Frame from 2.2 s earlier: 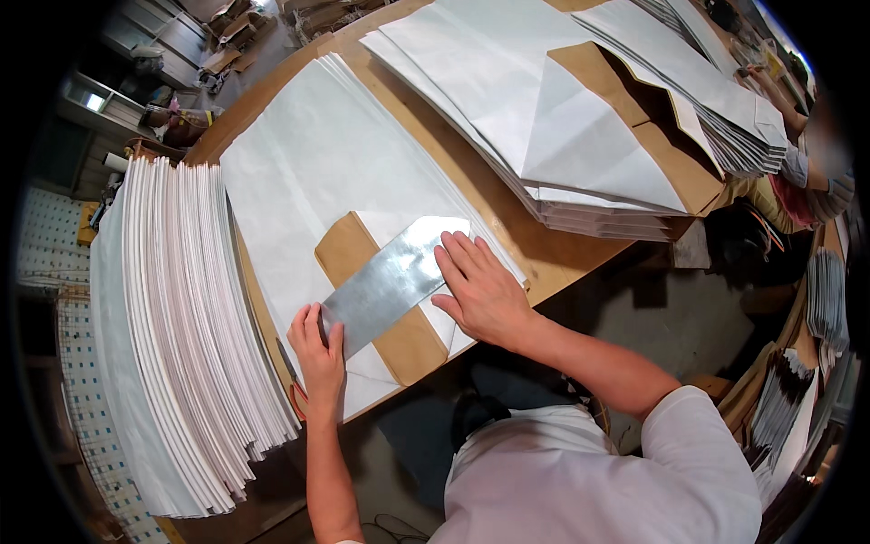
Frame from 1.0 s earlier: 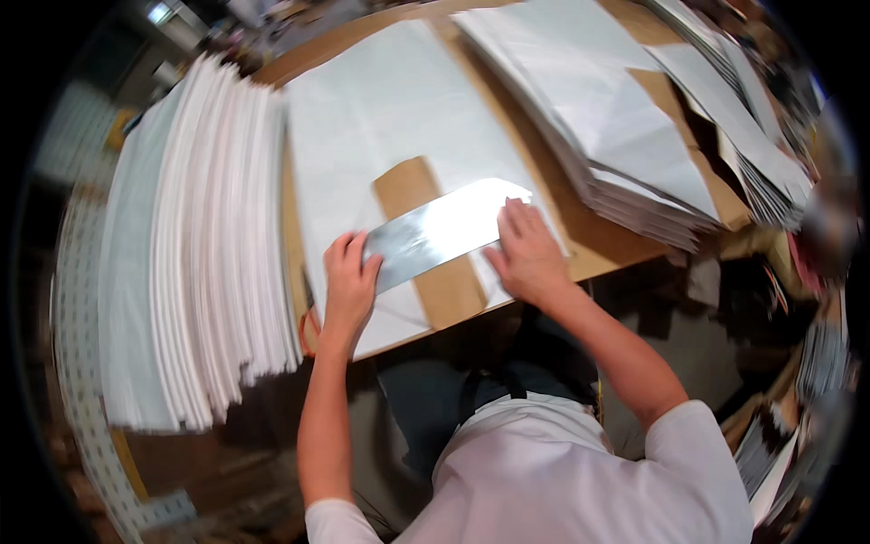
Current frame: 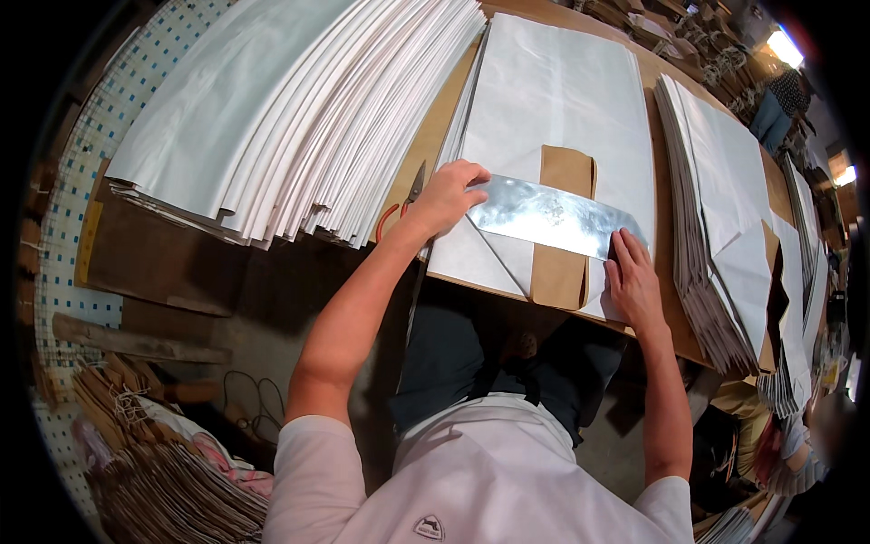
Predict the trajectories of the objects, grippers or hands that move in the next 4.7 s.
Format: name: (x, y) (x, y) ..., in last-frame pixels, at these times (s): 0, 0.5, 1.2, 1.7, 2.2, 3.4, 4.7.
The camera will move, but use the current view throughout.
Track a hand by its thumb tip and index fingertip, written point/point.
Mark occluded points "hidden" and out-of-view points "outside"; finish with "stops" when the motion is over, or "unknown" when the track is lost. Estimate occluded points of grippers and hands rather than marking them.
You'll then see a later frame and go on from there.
shiny metal template plate: (551, 218) (570, 218) (593, 216) (594, 196) (592, 189) hidden (524, 196)
left hand: (485, 195)/(488, 181) (481, 212)/(499, 201) (502, 242)/(498, 230) (504, 225)/(494, 222) (496, 228)/(519, 219) (516, 214)/(528, 177) (551, 232)/(566, 207)
right hand: (612, 263)/(616, 235) (617, 274)/(610, 240) (615, 280)/(608, 252) (612, 253)/(616, 248) (611, 254)/(616, 247) (593, 236)/(598, 200) (608, 252)/(600, 229)

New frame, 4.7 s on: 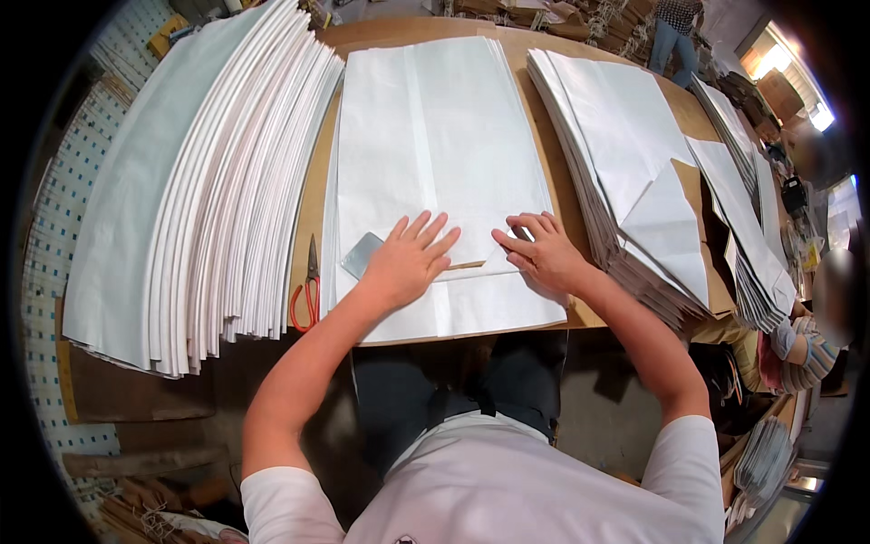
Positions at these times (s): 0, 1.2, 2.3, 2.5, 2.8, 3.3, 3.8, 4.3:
shiny metal template plate: (364, 254) (364, 254) (364, 254) (364, 254) (364, 254) (438, 239) (158, 126) (144, 205)
white paper sack with brown lining: (439, 156) (439, 151) (428, 151) (432, 135) (434, 145) (434, 140) (444, 140) (590, 49)
left hand: (446, 260)/(454, 229) (454, 252)/(452, 219) (380, 267)/(376, 239) (366, 247)/(357, 221) (342, 262)/(338, 248) (318, 237)/(310, 237) (74, 287)/(77, 286) (90, 300)/(85, 295)
right hand: (510, 256)/(495, 237) (501, 224)/(507, 196) (505, 232)/(510, 204) (523, 218)/(532, 191) (554, 256)/(543, 259) (557, 217)/(531, 222) (556, 188)/(541, 204) (730, 92)/(726, 78)

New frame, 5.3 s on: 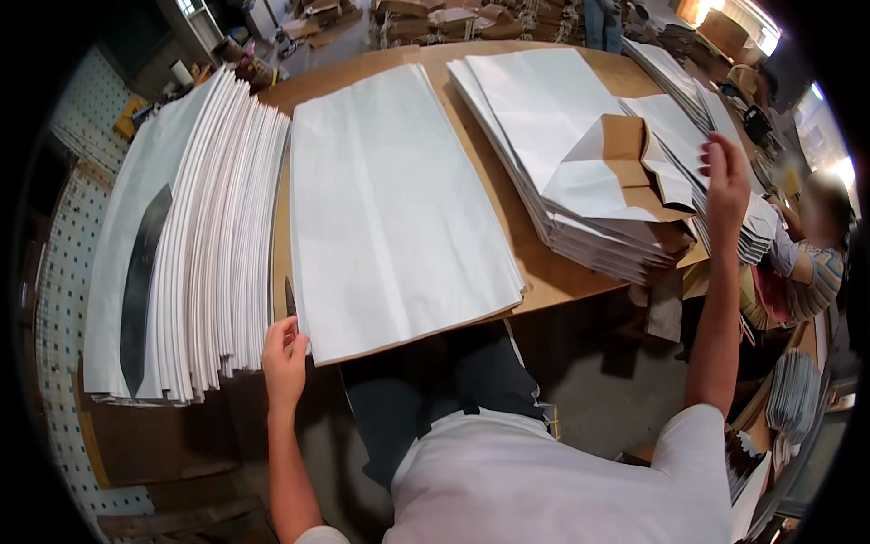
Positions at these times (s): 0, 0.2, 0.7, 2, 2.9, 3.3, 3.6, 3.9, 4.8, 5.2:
white paper sack with brown lining: (390, 211) (401, 207) (393, 203) (391, 182) (395, 172) (395, 171) (392, 171) (389, 170) stops
left hand: (299, 337)/(295, 323) (315, 320)/(312, 310) (315, 303)/(318, 288) (322, 277)/(318, 279) (380, 254)/(359, 230) (377, 253)/(354, 230) (376, 253)/(353, 230) (377, 253)/(351, 231) (369, 261)/(346, 235) (369, 259)/(339, 236)
right hand: (698, 152)/(697, 149) (517, 259)/(513, 244) (521, 247)/(508, 234) (505, 227)/(514, 239) (508, 216)/(518, 231) (507, 217)/(515, 231) (502, 216)/(509, 228) (497, 216)/(505, 229) (463, 229)/(478, 194) (463, 227)/(479, 193)

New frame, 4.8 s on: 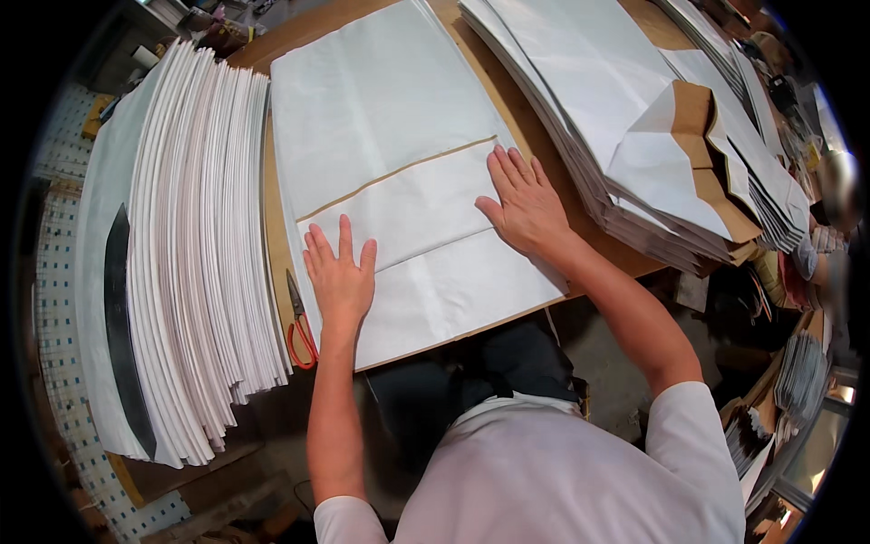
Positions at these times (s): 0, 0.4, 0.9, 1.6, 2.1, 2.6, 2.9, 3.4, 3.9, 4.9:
white paper sack with brown lining: (381, 136) (377, 129) (380, 132) (374, 131) (374, 130) (378, 135) (379, 128) (371, 143) (379, 160) (395, 147)
left hand: (371, 245)/(340, 217) (371, 243)/(331, 218) (368, 234)/(318, 221) (382, 248)/(341, 217) (363, 247)/(329, 221) (364, 246)/(320, 228) (352, 234)/(307, 217) (374, 225)/(350, 189) (371, 257)/(358, 240) (529, 240)/(527, 220)
right hand: (482, 200)/(497, 155) (482, 197)/(497, 154) (469, 188)/(497, 147) (468, 183)/(490, 141) (470, 195)/(491, 149) unknown

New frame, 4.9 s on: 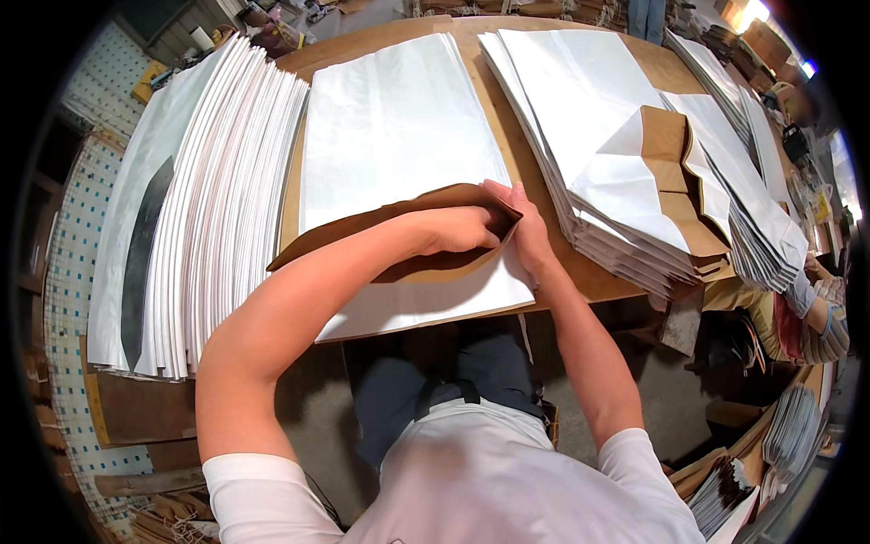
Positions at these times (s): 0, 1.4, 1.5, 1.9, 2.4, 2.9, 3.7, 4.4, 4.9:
white paper sack with brown lining: (397, 156) (384, 169) (385, 170) (385, 163) (385, 160) (386, 157) (390, 158) stops
left hand: (499, 246)/(504, 233) (454, 241)/(445, 221) (450, 238)/(444, 212) (394, 208)/(399, 171) (385, 218)/(390, 185) (386, 224)/(389, 210) (452, 236)/(457, 228) (420, 289)/(413, 250) (436, 286)/(430, 249)
right hand: (519, 181)/(484, 183) (488, 178)/(474, 166) (488, 178)/(475, 167) (502, 162)/(481, 166) (508, 161)/(484, 168) (511, 162)/(484, 168) (526, 177)/(487, 184) stops

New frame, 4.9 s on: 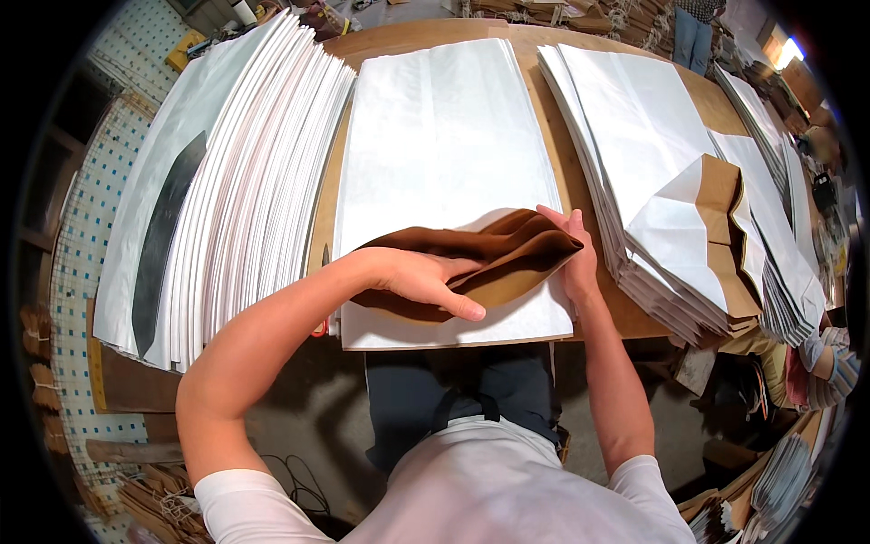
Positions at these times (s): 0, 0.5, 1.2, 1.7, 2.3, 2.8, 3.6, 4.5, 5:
white paper sack with brown lining: (446, 170) (446, 172) (447, 174) (442, 180) (448, 168) (460, 164) (466, 162) (472, 154) (472, 157)
left hand: (484, 312)/(474, 267) (485, 266)/(470, 269) (483, 277)/(484, 272) (484, 293)/(482, 281) (519, 282)/(525, 275) (543, 278)/(541, 274) (531, 258)/(529, 257) (523, 263)/(521, 246) (530, 260)/(526, 245)
right hand: (580, 208)/(536, 207) (573, 211)/(531, 211) (518, 246)/(510, 193) (513, 228)/(514, 230) (574, 197)/(536, 201) (578, 199)/(538, 202) (536, 202)/(508, 202) (521, 214)/(501, 205) (527, 215)/(502, 208)

